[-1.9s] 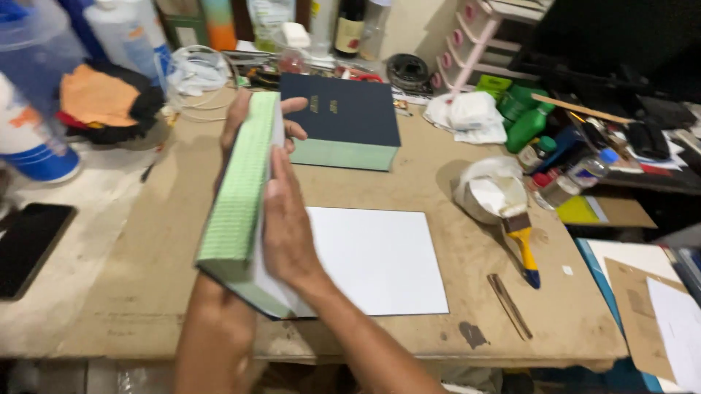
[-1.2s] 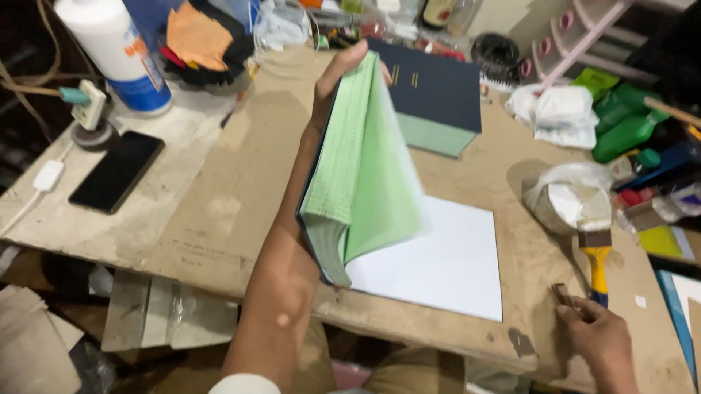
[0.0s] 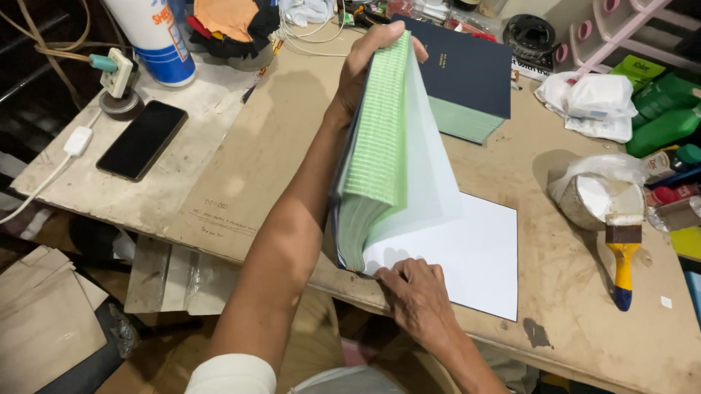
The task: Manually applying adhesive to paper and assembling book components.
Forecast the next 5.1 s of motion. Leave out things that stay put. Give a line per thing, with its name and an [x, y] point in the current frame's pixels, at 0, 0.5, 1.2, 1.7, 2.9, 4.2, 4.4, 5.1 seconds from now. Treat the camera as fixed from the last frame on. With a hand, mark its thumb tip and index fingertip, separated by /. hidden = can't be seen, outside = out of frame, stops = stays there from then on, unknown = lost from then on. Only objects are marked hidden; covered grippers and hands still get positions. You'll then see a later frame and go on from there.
navy hardcover book with plain cover and white endpapers: [389, 186] [351, 188] [356, 202] [346, 194] [374, 197] [395, 196] [363, 190] [355, 190]
flat brown wooden smoothing stick: hidden hidden hidden [512, 201] hidden hidden hidden [511, 217]
left hand: [398, 28]/[421, 59] [376, 29]/[411, 62] [388, 35]/[421, 63] [394, 39]/[422, 65] [404, 40]/[431, 73] [411, 46]/[436, 77] [407, 49]/[434, 71] [407, 50]/[439, 66]
right hand: [393, 285]/[377, 276] [413, 233]/[396, 217] [396, 200]/[399, 196] [509, 216]/[508, 216] [447, 283]/[436, 275] [380, 309]/[383, 280] [380, 306]/[384, 280] [518, 243]/[510, 230]

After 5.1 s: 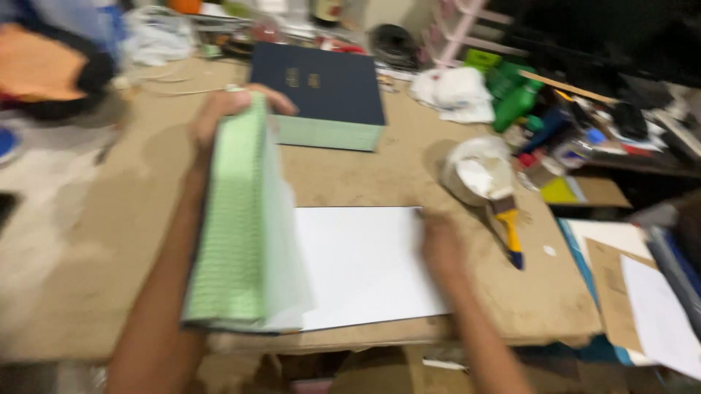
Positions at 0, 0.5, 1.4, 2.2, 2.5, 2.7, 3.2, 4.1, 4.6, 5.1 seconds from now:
navy hardcover book with plain cover and white endpapers: [257, 235] [343, 215] [362, 260] [331, 254] [339, 252] [337, 254] [306, 266] [298, 279] [294, 278] [301, 276]
yellow-handled glue brush with blue tip: [509, 228] [509, 228] [507, 216] [513, 160] [501, 167] [520, 162] [545, 174] [315, 208] [309, 208] [338, 193]
flat brown wooden smoothing stick: [419, 214] [500, 255] stops
left hand: [247, 99]/[292, 105] [304, 90]/[306, 61] [367, 333]/[349, 266] unknown
right hand: [428, 240]/[419, 229] [393, 216]/[381, 192] [520, 214]/[513, 220] [501, 162]/[502, 177] [496, 162]/[508, 175] [508, 159]/[504, 172] [558, 164]/[553, 183] [305, 219]/[303, 218] [303, 224]/[294, 222] [333, 207]/[328, 203]

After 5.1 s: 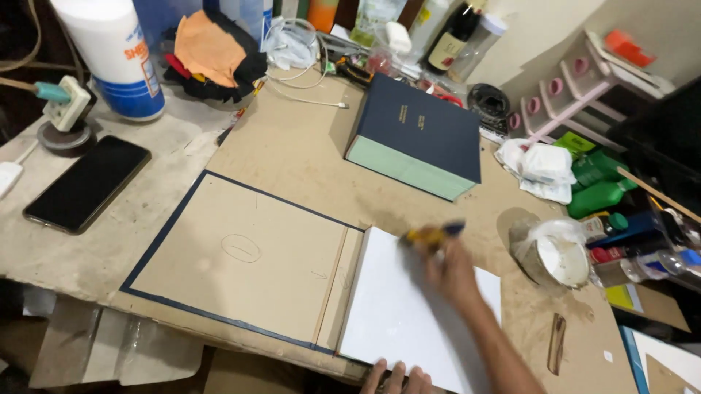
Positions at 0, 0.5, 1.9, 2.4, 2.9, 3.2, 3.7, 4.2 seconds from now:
navy hardcover book with plain cover and white endpapers: [364, 301] [365, 294] hidden hidden [380, 288] [386, 297] [375, 306] [366, 300]
yellow-handled glue brush with blue tip: [429, 235] [499, 250] [627, 273] [604, 250] [612, 253] [515, 279] [443, 288] [422, 273]
right hand: [426, 248]/[421, 243] [477, 263]/[481, 249] [597, 270]/[614, 259] [587, 254]/[591, 245] [606, 262]/[602, 260] [491, 292]/[497, 274] [429, 303]/[429, 286] [407, 284]/[407, 273]

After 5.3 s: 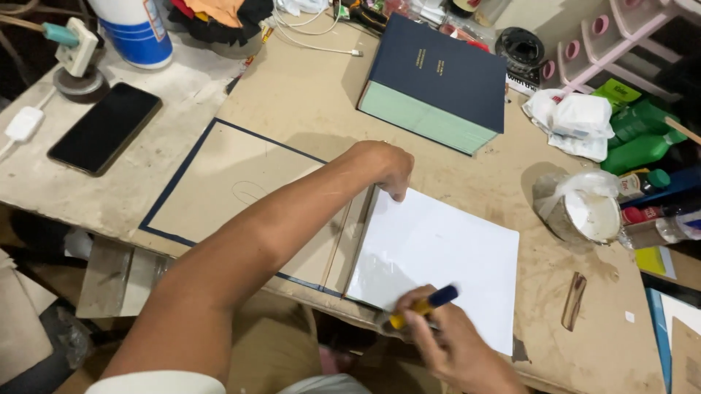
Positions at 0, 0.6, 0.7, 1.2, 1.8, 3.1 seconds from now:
navy hardcover book with plain cover and white endpapers: [372, 250] [376, 248] [376, 248] [378, 247] [380, 248] [382, 237]
yellow-handled glue brush with blue tip: [416, 309] [504, 293] [468, 242] [558, 303] [619, 335] [580, 281]
left hand: [390, 195]/[388, 187] [397, 195]/[394, 186] [402, 203]/[397, 180] [398, 187]/[392, 189] [403, 193]/[401, 188] [416, 320]/[414, 311]
right hand: [408, 316]/[396, 317] [483, 292]/[462, 309] [454, 239]/[441, 251] [525, 294]/[498, 322] [583, 325]/[552, 337] [548, 279]/[557, 273]

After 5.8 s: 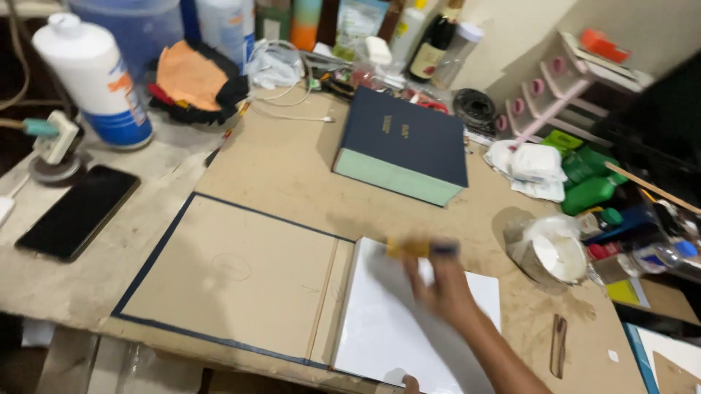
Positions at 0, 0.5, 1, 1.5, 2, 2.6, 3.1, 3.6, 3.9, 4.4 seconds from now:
navy hardcover book with plain cover and white endpapers: hidden hidden [353, 307] [354, 308] [357, 307] [356, 308] [357, 314] [347, 317] [347, 311] [359, 287]
yellow-handled glue brush with blue tip: [418, 248] [416, 246] [531, 304] [476, 344] [538, 373] [479, 308] [427, 335] [391, 342] [501, 339] [627, 266]
right hand: [403, 261]/[402, 246] [400, 255]/[399, 248] [508, 303]/[506, 297] [458, 352]/[456, 339] [512, 370]/[506, 369] [483, 311]/[474, 322] [426, 347]/[409, 331] [382, 345]/[375, 332] [472, 362]/[476, 350] [608, 269]/[614, 258]

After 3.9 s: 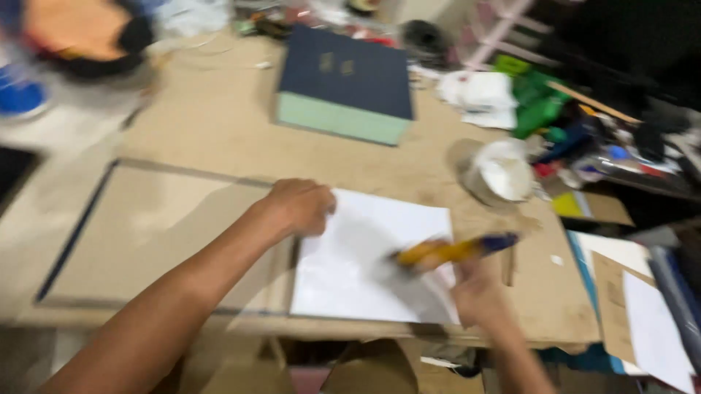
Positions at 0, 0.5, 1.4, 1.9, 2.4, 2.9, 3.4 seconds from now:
navy hardcover book with plain cover and white endpapers: [309, 257] [321, 235] [321, 235] [321, 235] [323, 260] [310, 267] [315, 254]
yellow-handled glue brush with blue tip: [447, 253] [567, 176] [527, 175] [559, 198] [450, 192] [265, 239] [265, 160]
left hand: [311, 219]/[326, 221] [500, 163]/[490, 155] [488, 155]/[481, 165] [418, 230]/[410, 212] [345, 348]/[340, 310] [334, 334]/[325, 300] [344, 323]/[331, 299]
right hand: [422, 278]/[425, 267] [551, 182]/[556, 170] [518, 188]/[517, 178] [564, 194]/[557, 190] [440, 196]/[443, 187] [282, 244]/[275, 249] [265, 178]/[276, 172]

